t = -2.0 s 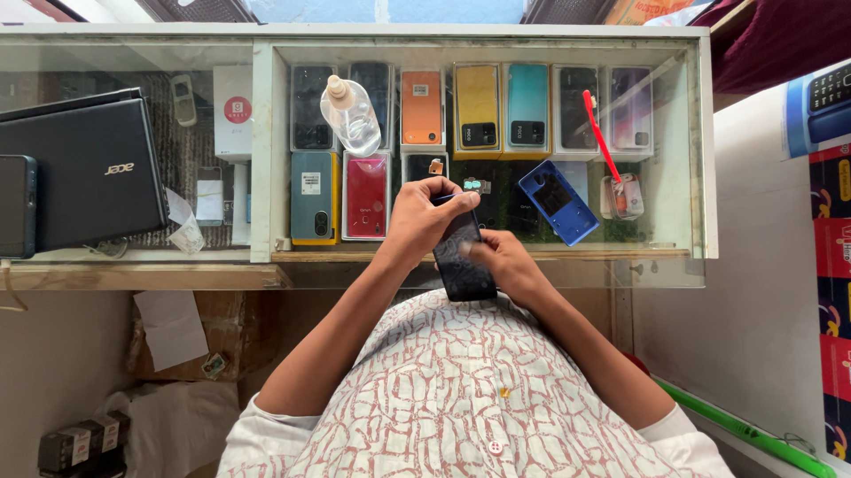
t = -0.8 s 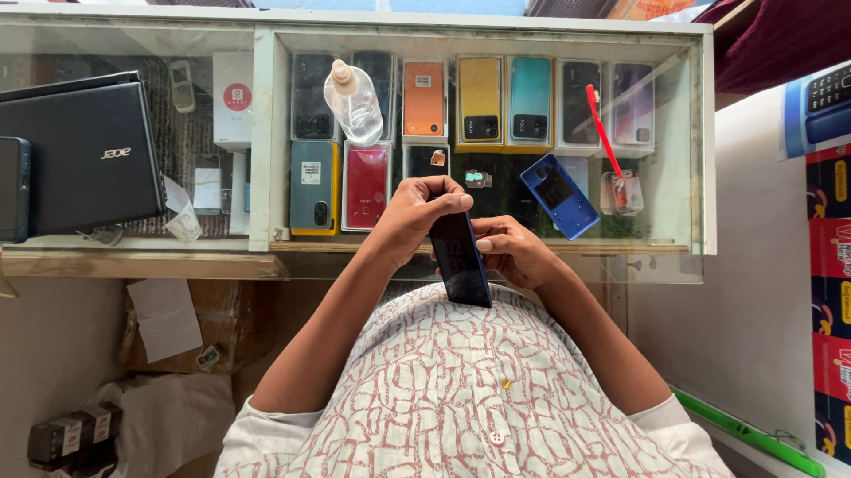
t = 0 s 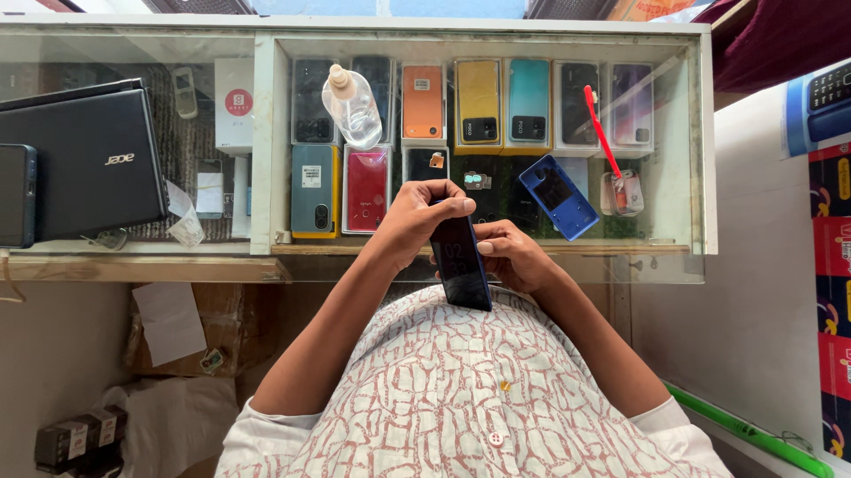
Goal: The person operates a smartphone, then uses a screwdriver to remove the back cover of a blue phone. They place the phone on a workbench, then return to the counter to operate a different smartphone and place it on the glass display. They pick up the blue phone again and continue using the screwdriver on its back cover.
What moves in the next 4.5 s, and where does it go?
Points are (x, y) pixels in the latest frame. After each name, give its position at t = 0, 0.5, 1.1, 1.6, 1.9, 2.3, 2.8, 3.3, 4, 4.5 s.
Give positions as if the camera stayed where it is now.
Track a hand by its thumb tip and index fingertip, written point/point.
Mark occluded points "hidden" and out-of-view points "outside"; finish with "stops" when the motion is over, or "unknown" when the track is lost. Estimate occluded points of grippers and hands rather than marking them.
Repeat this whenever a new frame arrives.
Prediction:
blue phone with exposed black back: (460, 259) (461, 257) (473, 226) (487, 217) (483, 224) (489, 223) (486, 219) (484, 206) (470, 221) (480, 220)
left hand: (470, 202)/(457, 211) (473, 201)/(459, 211) (471, 191)/(456, 151) (464, 205)/(459, 158) (453, 175)/(460, 163) (469, 196)/(475, 187) (490, 229)/(462, 180) (433, 212)/(422, 191) (442, 204)/(438, 178) (463, 236)/(464, 189)
right hand: (477, 246)/(448, 242) (478, 244)/(447, 244) (506, 211)/(460, 225) (525, 205)/(471, 215) (521, 209)/(470, 220) (525, 211)/(478, 217) (519, 209)/(475, 214) (487, 232)/(493, 199) (468, 249)/(475, 209) (518, 217)/(526, 217)

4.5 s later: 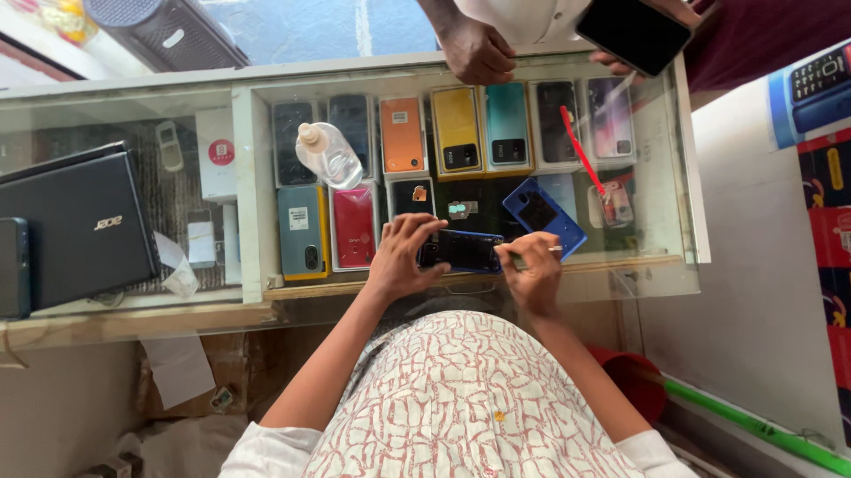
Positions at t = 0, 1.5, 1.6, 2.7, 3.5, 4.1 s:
blue phone with exposed black back: (461, 251) (470, 255) (467, 253) (452, 262) (476, 300) (514, 302)
left hand: (445, 269)/(442, 223) (441, 275)/(423, 216) (436, 279)/(426, 225) (429, 226)/(455, 207) (434, 230)/(498, 233) (490, 247)/(536, 237)
right hand: (497, 246)/(506, 245) (561, 227)/(566, 226) (526, 235)/(528, 237) (477, 255)/(476, 258) (507, 241)/(510, 245) (544, 252)/(549, 249)

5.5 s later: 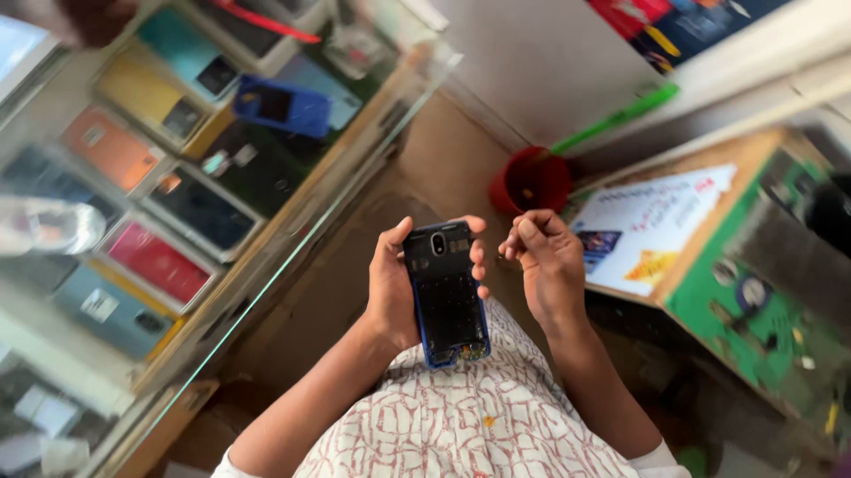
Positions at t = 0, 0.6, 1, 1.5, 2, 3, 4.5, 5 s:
blue phone with exposed black back: (447, 293) (605, 316) (777, 346) (822, 338) (761, 343) (685, 351) (706, 331) (708, 335)
green and yellow screwdriver: hidden (827, 263) (827, 263) (810, 237) outside (809, 322) (813, 290) (818, 292)
left hand: (407, 215)/(479, 224) (590, 245)/(636, 264) (772, 270)/(817, 296) (795, 270)/(841, 285) (729, 282)/(781, 291) (681, 313)/(701, 302) (696, 293)/(706, 284) (705, 297)/(712, 290)
right hand: (526, 224)/(520, 223) (639, 300)/(631, 301) (769, 315)/(767, 314) (795, 242)/(808, 234) outside (770, 327)/(787, 313) (783, 291)/(796, 285) (783, 293)/(796, 289)

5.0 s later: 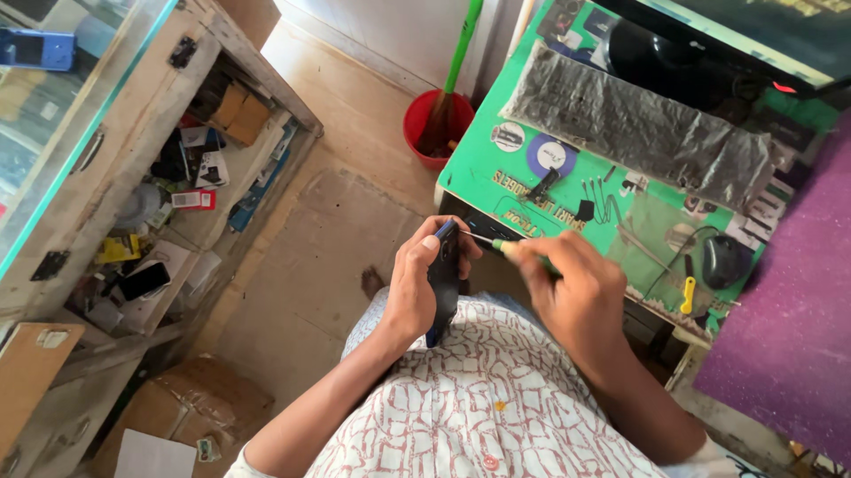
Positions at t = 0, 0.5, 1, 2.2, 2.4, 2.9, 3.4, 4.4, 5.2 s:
blue phone with exposed black back: (441, 283) (514, 337) (514, 405) (552, 332) (525, 307) (485, 185) (495, 190) (490, 177) (457, 226)
green and yellow screwdriver: (515, 250) (529, 251) (526, 255) (530, 251) (557, 242) (600, 192) (626, 211) stops
small black plastic phone part: (544, 183) (544, 183) (544, 183) (544, 183) (544, 183) (544, 183) (544, 183) (536, 223) (552, 255)
left hand: (432, 241)/(465, 233) (444, 241)/(474, 242) (442, 242)/(473, 245) (451, 227)/(476, 242) (452, 247)/(471, 249) (441, 182)/(448, 193) (467, 190)/(467, 206) (464, 194)/(463, 217) (345, 279)/(349, 284)
right hand: (514, 246)/(527, 244) (531, 239)/(537, 241) (523, 239)/(536, 247) (520, 248)/(524, 241) (553, 237)/(544, 225) (601, 205)/(606, 185) (553, 221)/(557, 203) (520, 244)/(536, 213) (365, 242)/(365, 215)

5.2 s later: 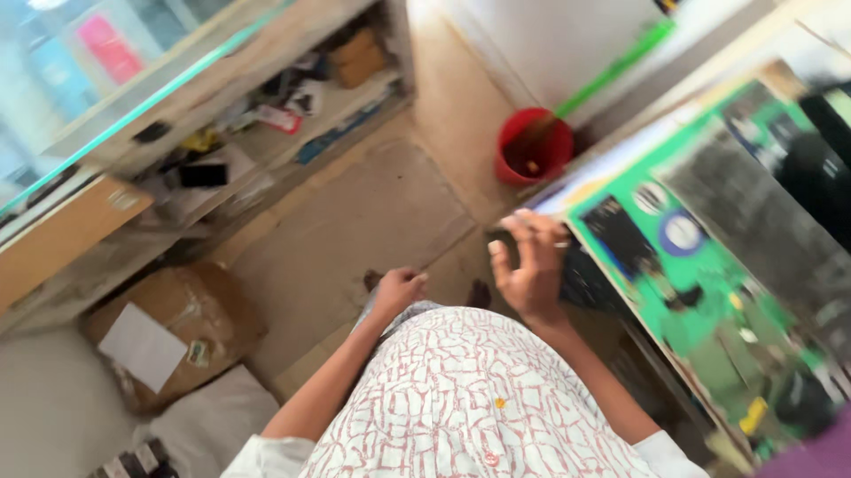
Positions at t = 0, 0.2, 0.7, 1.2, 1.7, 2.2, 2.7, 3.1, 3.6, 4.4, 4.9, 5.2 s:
left hand: (425, 276)/(424, 282) (354, 279)/(356, 281) (272, 286)/(275, 287) outside outside outside outside outside outside outside outside outside
right hand: (495, 245)/(509, 220) (390, 242)/(389, 222) (74, 284)/(62, 262) (168, 264)/(170, 251) outside outside outside outside outside outside outside outside

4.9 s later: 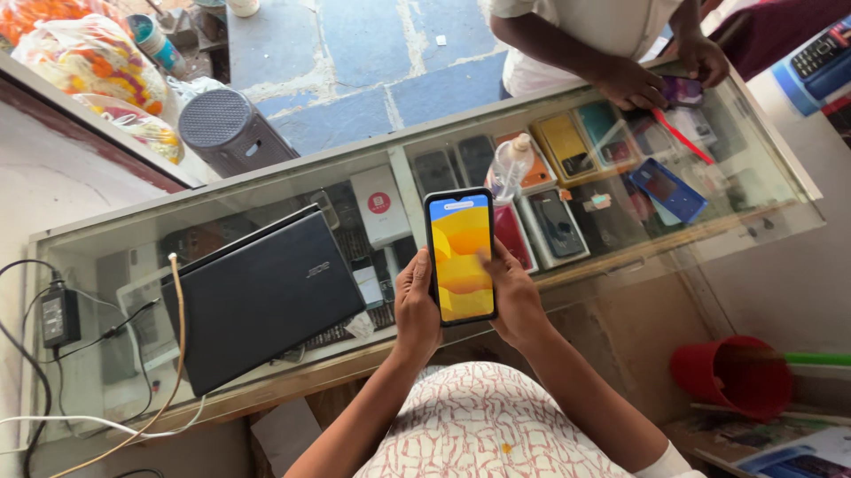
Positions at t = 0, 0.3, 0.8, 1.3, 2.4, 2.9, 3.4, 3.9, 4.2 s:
smartphone in a dark case: (463, 256) (494, 252) (582, 244) (648, 257) (678, 273) (673, 258) (635, 226) (628, 218) (630, 209)
left hand: (421, 253)/(450, 249) (449, 244)/(478, 251) (524, 235)/(553, 237) (582, 245)/(613, 248) (613, 268)/(634, 247) (626, 275)/(628, 235) (583, 223)/(600, 201) (582, 212)/(600, 202) (584, 203)/(601, 198)
right hand: (485, 254)/(465, 234) (533, 236)/(492, 237) (624, 231)/(565, 226) (648, 295)/(638, 234) (700, 282)/(666, 241) (692, 278)/(672, 227) (693, 228)/(672, 193) (664, 220)/(641, 202) (644, 220)/(637, 198)

